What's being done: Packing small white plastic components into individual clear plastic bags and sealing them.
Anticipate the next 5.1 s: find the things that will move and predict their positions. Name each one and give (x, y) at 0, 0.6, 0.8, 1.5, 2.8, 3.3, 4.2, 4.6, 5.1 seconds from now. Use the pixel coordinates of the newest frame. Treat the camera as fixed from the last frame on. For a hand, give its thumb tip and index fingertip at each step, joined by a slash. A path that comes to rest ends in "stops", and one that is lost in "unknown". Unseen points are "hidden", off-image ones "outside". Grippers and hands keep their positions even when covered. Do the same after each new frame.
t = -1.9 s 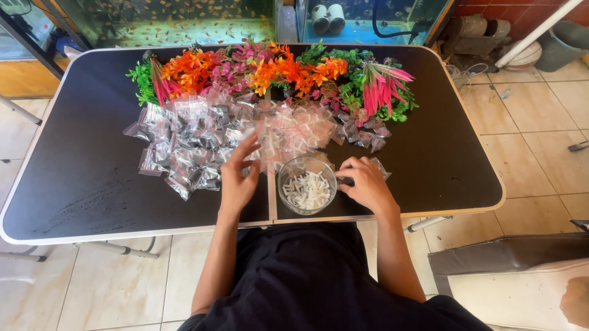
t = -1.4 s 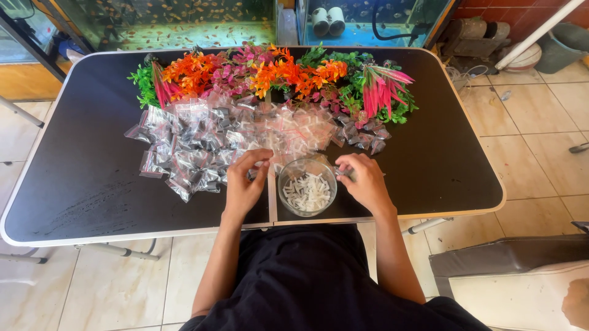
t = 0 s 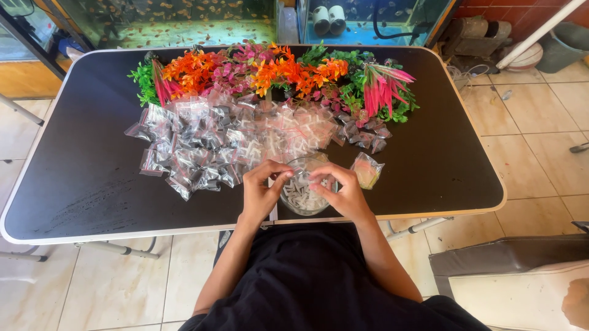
small clear zip bag: (302, 175) (303, 180) (301, 179) (257, 161) hidden hidden hidden hidden hidden
small clear zip bag: hidden hidden hidden hidden hidden (313, 168) (340, 176) (339, 174) (306, 185)
pack of empty zip bags with yellow label: (366, 171) (366, 171) (366, 171) (364, 167) (368, 164) (380, 168) stops
left hand: (295, 172)/(294, 169) (302, 177)/(303, 174) (297, 173)/(297, 171) (248, 156)/(253, 150) (299, 181)/(300, 165) (285, 180)/(297, 170) (288, 181)/(303, 174) (294, 179)/(306, 164) (307, 180)/(310, 177)
right hand: (309, 186)/(309, 175) (306, 186)/(306, 183) (306, 185)/(304, 179) (348, 169)/(356, 154) (355, 177)/(363, 150) (327, 180)/(323, 178) (342, 170)/(340, 169) (340, 162)/(331, 159) (307, 183)/(306, 180)

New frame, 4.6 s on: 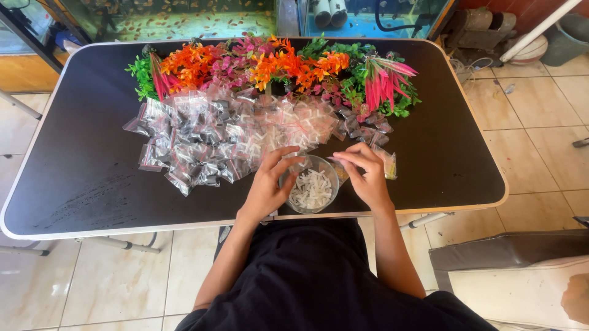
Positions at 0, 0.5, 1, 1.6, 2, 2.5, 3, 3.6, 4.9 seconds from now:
small clear zip bag: (339, 169) (306, 180) (307, 177) (306, 182) (307, 181) (305, 182) (308, 181) (300, 179) (294, 169)
left hand: (293, 174)/(305, 160) (306, 176)/(309, 173) (307, 176)/(309, 170) (309, 181)/(305, 177) (309, 179)/(311, 173) (309, 180)/(306, 179) (309, 180)/(308, 177) (304, 174)/(297, 173) (298, 175)/(286, 168)
right hand: (340, 158)/(331, 154) (307, 179)/(305, 176) (310, 174)/(308, 173) (308, 178)/(306, 176) (307, 177)/(307, 175) (306, 179)/(305, 176) (305, 179)/(307, 177) (299, 186)/(300, 178) (320, 167)/(301, 170)

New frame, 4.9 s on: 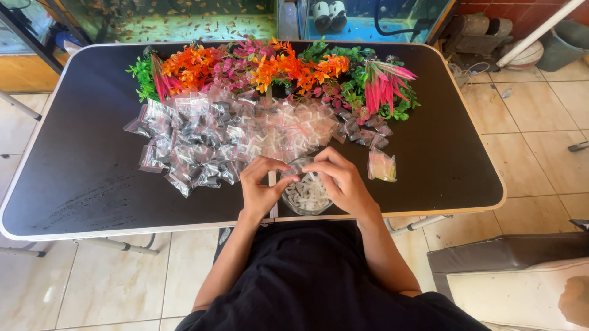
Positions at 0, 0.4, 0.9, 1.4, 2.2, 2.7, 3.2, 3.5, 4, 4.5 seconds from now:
small clear zip bag: (296, 170) (298, 181) (300, 181) stops
left hand: (300, 176)/(288, 169) (311, 182)/(302, 175) (310, 181)/(305, 175) (305, 175)/(304, 173) (307, 178)/(307, 173) (308, 177)/(307, 176) (309, 180)/(305, 172) (306, 178)/(305, 179) (308, 180)/(305, 177) (299, 171)/(298, 175)
right hand: (322, 168)/(303, 171) (309, 174)/(300, 178) (304, 175)/(302, 179) (305, 175)/(302, 169) (307, 178)/(303, 171) (307, 175)/(303, 171) (311, 175)/(308, 176) (308, 180)/(307, 179) (311, 175)/(309, 179) (311, 175)/(312, 169)

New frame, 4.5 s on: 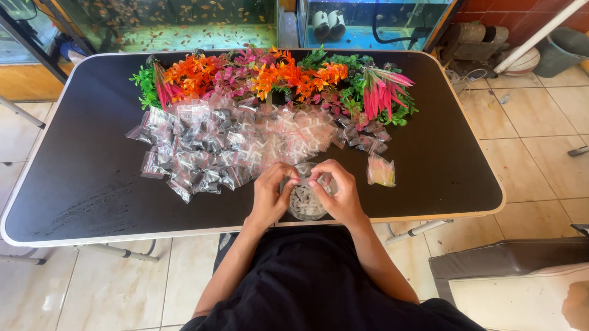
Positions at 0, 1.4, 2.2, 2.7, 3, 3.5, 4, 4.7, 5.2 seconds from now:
small clear zip bag: (304, 185) (303, 183) (340, 182) (344, 183) (345, 181) stops
left hand: (299, 177)/(297, 180) (298, 175)/(294, 178) (276, 166)/(260, 135) (295, 179)/(295, 162) (297, 180)/(296, 164) stops
right hand: (310, 180)/(311, 174) (311, 182)/(317, 176) (343, 199)/(334, 183) (342, 189)/(346, 188) (348, 183)/(338, 176) (346, 188)/(341, 174) (346, 177)/(341, 179) (349, 180)/(345, 179) (344, 174)/(352, 180)

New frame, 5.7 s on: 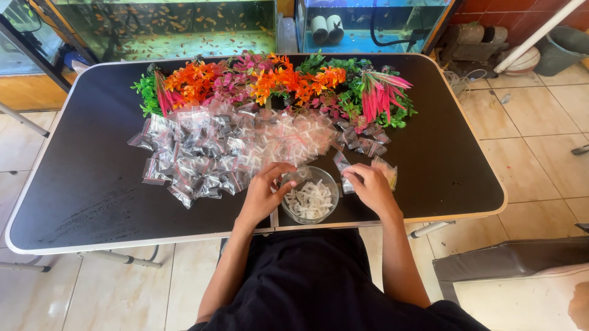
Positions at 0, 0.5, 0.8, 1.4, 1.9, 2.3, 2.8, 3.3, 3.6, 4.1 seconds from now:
small clear zip bag: (346, 175) (346, 184) (349, 183) (350, 178) (354, 174) (357, 175) (350, 179) (311, 196) (305, 193) (302, 190)
left hand: (296, 184)/(296, 171) (295, 183)/(297, 171) (296, 184)/(297, 171) (295, 183)/(296, 172) (289, 184)/(294, 171) (291, 179)/(292, 167) (292, 179)/(292, 169) (320, 208)/(320, 194) (304, 191)/(304, 192) (301, 187)/(300, 187)
right hand: (344, 174)/(342, 176) (339, 188)/(345, 186) (341, 187)/(341, 183) (344, 180)/(340, 174) (345, 180)/(349, 168) (351, 180)/(344, 169) (343, 178)/(345, 176) (309, 207)/(308, 192) (306, 196)/(306, 194) (301, 196)/(300, 187)

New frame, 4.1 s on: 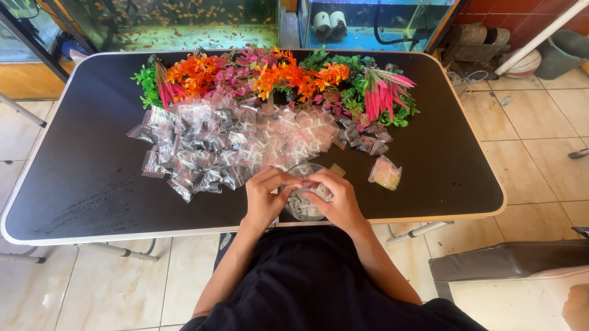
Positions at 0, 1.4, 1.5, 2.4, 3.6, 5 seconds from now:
small clear zip bag: (305, 186) (289, 176) (290, 175) (303, 187) (288, 183) (301, 185)
small white plastic connector: hidden hidden (300, 203) (303, 187) (293, 189) (303, 185)
left hand: (304, 183)/(303, 183) (289, 173)/(286, 155) (288, 173)/(288, 155) (315, 200)/(313, 176) (300, 182)/(289, 177) (309, 183)/(302, 181)
right hand: (303, 192)/(303, 183) (297, 205)/(298, 196) (295, 209)/(297, 197) (307, 191)/(311, 188) (299, 201)/(301, 198) (308, 179)/(306, 180)

